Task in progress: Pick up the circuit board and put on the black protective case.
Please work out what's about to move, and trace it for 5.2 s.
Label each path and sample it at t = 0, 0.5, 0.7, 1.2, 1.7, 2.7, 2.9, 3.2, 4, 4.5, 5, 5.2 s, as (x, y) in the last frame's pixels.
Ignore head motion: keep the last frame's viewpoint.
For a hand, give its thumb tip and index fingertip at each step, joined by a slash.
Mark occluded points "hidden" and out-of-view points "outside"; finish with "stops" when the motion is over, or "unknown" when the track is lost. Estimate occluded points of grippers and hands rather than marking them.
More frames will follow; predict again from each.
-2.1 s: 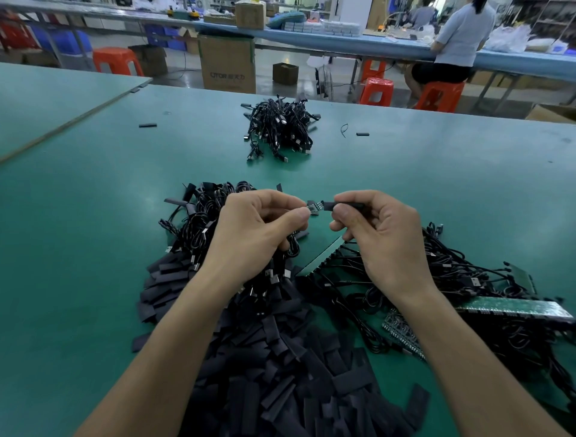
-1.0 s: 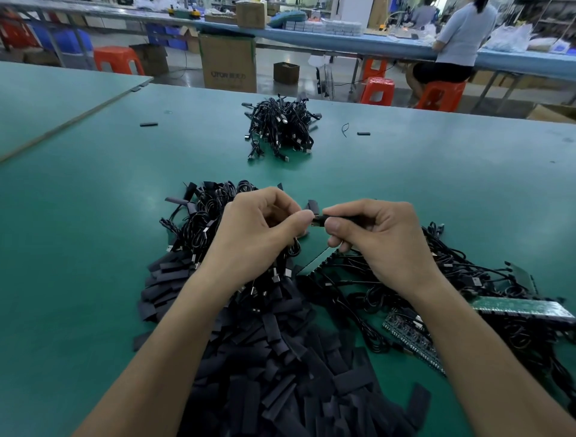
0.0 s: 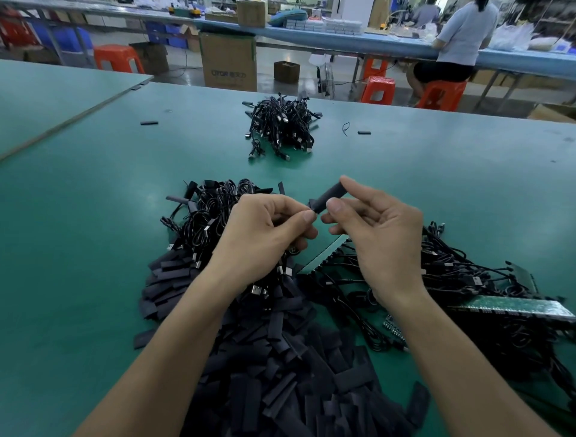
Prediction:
small circuit board with USB cable: (314, 211) (320, 214) (310, 217) (229, 173) (241, 189) hidden hidden hidden hidden hidden hidden hidden
black protective sleeve: (328, 197) (335, 195) (359, 182) (263, 191) (265, 190) hidden hidden hidden hidden hidden hidden hidden
small circuit board with USB cable: hidden hidden hidden hidden hidden hidden hidden hidden (338, 165) (314, 185) (293, 178) (292, 178)
left hand: (308, 215)/(313, 222) (325, 223)/(323, 221) (324, 257)/(317, 242) (253, 179)/(214, 150) (256, 185)/(255, 166) (287, 196)/(288, 196) (283, 195)/(282, 194) (286, 195)/(286, 196) (318, 209)/(311, 212) (307, 193)/(311, 199) (291, 189)/(283, 182) (289, 188)/(281, 182)
right hand: (327, 202)/(339, 174) (329, 193)/(340, 178) (354, 177)/(370, 169) (339, 243)/(340, 228) (359, 266)/(339, 231) (369, 261)/(370, 243) (365, 257)/(376, 248) (370, 241)/(357, 228) (329, 175)/(335, 146) (316, 188)/(322, 175) (292, 319)/(260, 316) (275, 308)/(267, 303)

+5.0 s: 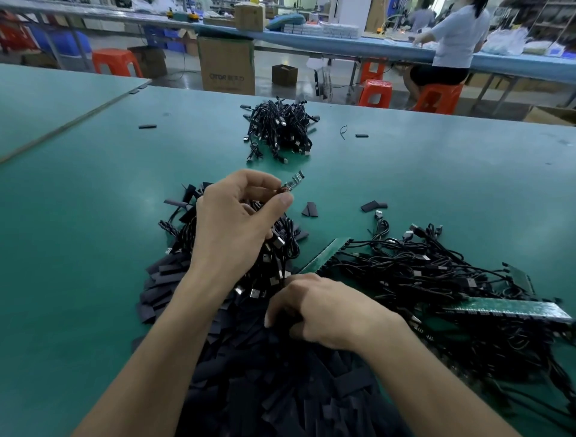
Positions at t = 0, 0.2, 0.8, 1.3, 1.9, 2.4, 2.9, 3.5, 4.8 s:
small circuit board with USB cable: (292, 182) (290, 182) (310, 209) (315, 212) (317, 213) (320, 218) (319, 230) (319, 230) (321, 223)
black protective sleeve: hidden hidden (348, 208) (351, 213) (350, 214) (351, 218) (350, 229) (351, 229) (345, 224)
left hand: (290, 192)/(281, 186) (288, 192)/(279, 185) (307, 220)/(302, 210) (311, 221)/(305, 212) (313, 222)/(308, 214) (315, 225)/(311, 219) (320, 235)/(313, 228) (310, 219)/(308, 229) (318, 224)/(314, 236)
right hand: (291, 322)/(258, 319) (274, 312)/(266, 307) (329, 213)/(339, 192) (332, 218)/(338, 199) (329, 219)/(337, 201) (326, 224)/(336, 203) (328, 240)/(327, 221) (332, 230)/(331, 223) (325, 227)/(325, 213)

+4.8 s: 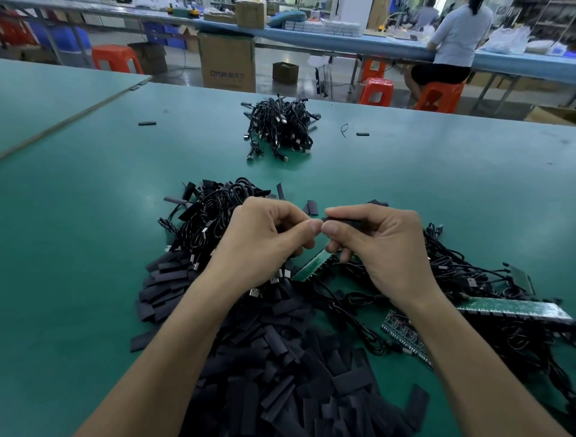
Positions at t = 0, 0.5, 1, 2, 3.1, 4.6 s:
small circuit board with USB cable: (321, 222) (316, 218) (314, 224) (232, 190) hidden hidden
black protective sleeve: (346, 223) (330, 205) (353, 179) hidden (217, 174) (217, 174)
green circuit board strip with cables: (313, 265) (313, 265) (313, 265) (348, 210) (328, 214) (405, 202)
small circuit board with USB cable: hidden hidden hidden hidden (303, 209) (236, 221)
left hand: (318, 223)/(314, 235) (313, 222)/(317, 230) (326, 249)/(317, 237) (250, 179)/(236, 162) (316, 214)/(300, 219) (199, 124)/(204, 148)
right hand: (325, 226)/(325, 211) (334, 205)/(341, 180) (355, 175)/(366, 166) (365, 189)/(353, 199) (309, 219)/(304, 202) (391, 200)/(395, 200)

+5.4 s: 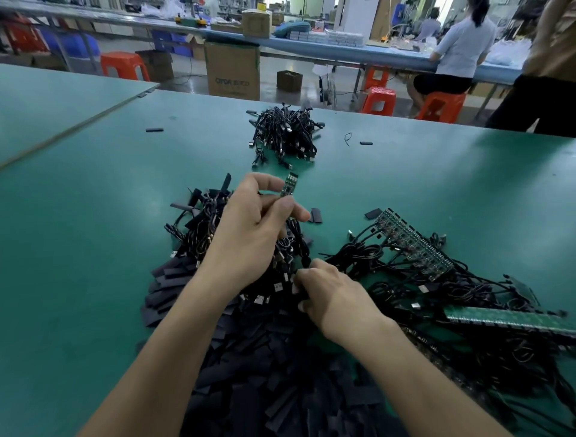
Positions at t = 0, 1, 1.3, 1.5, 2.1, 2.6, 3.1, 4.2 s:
small circuit board with USB cable: (290, 185) (318, 214) (321, 216) (321, 217) (314, 229) (321, 228) (324, 229) (327, 228)
black protective sleeve: hidden (354, 216) (353, 218) (351, 220) (343, 232) (349, 229) stops
left hand: (286, 198)/(285, 188) (304, 213)/(315, 210) (309, 215)/(320, 214) (309, 215)/(320, 216) (316, 229)/(301, 225) (312, 229)/(311, 244) (314, 229)/(316, 244) (319, 229)/(315, 246)
right hand: (301, 296)/(296, 289) (334, 219)/(337, 202) (332, 217)/(334, 206) (328, 225)/(329, 205) (319, 240)/(312, 222) (330, 229)/(325, 216) (335, 229)/(329, 221) (334, 236)/(333, 223)

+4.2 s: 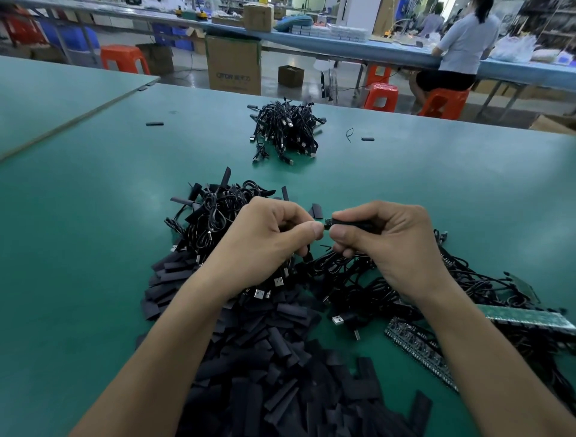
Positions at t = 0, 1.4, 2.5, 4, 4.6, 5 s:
green circuit board strip with cables: (442, 256) (442, 256) (392, 231) (353, 224) (430, 234) (430, 234)
small circuit board with USB cable: (328, 223) (325, 227) (228, 163) hidden hidden hidden
black protective sleeve: (354, 225) (343, 211) (206, 106) (188, 179) stops
small circuit board with USB cable: hidden hidden hidden (325, 222) (274, 162) (271, 162)
left hand: (319, 225)/(315, 241) (318, 229)/(325, 242) (229, 154)/(230, 149) (327, 216)/(322, 232) (267, 156)/(279, 168) (271, 176)/(292, 154)
right hand: (334, 231)/(333, 219) (339, 211)/(354, 182) (381, 232)/(393, 211) (328, 230)/(323, 229) (336, 241)/(332, 196) (286, 308)/(292, 299)

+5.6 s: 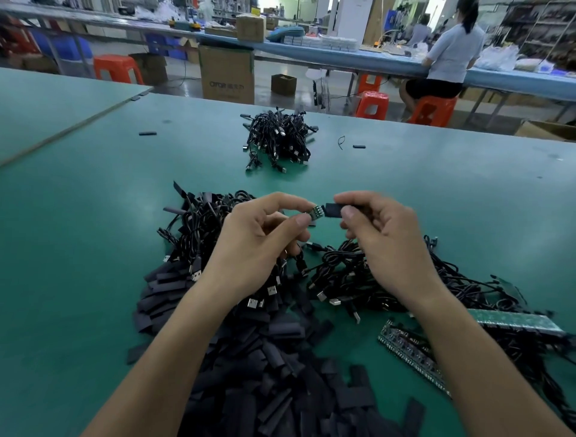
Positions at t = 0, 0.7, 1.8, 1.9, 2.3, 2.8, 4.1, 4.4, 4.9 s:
small circuit board with USB cable: (316, 213) (312, 215) (314, 230) (315, 230) (314, 227) (314, 229) (316, 230) (318, 231) (315, 227)
black protective sleeve: (340, 211) (341, 214) (342, 232) (340, 230) (339, 226) (334, 227) (340, 230) (342, 232) (331, 209)
left hand: (304, 217)/(313, 211) (298, 214)/(308, 210) (310, 228)/(306, 215) (309, 228)/(307, 225) (308, 227)/(305, 245) (309, 228)/(306, 247) (312, 233)/(312, 252) (316, 232)/(318, 255) (321, 231)/(321, 247)
right hand: (340, 210)/(332, 199) (327, 213)/(330, 205) (317, 235)/(313, 224) (324, 231)/(320, 221) (326, 229)/(323, 216) (324, 227)/(321, 220) (319, 243)/(317, 222) (323, 245)/(318, 222) (332, 207)/(342, 182)

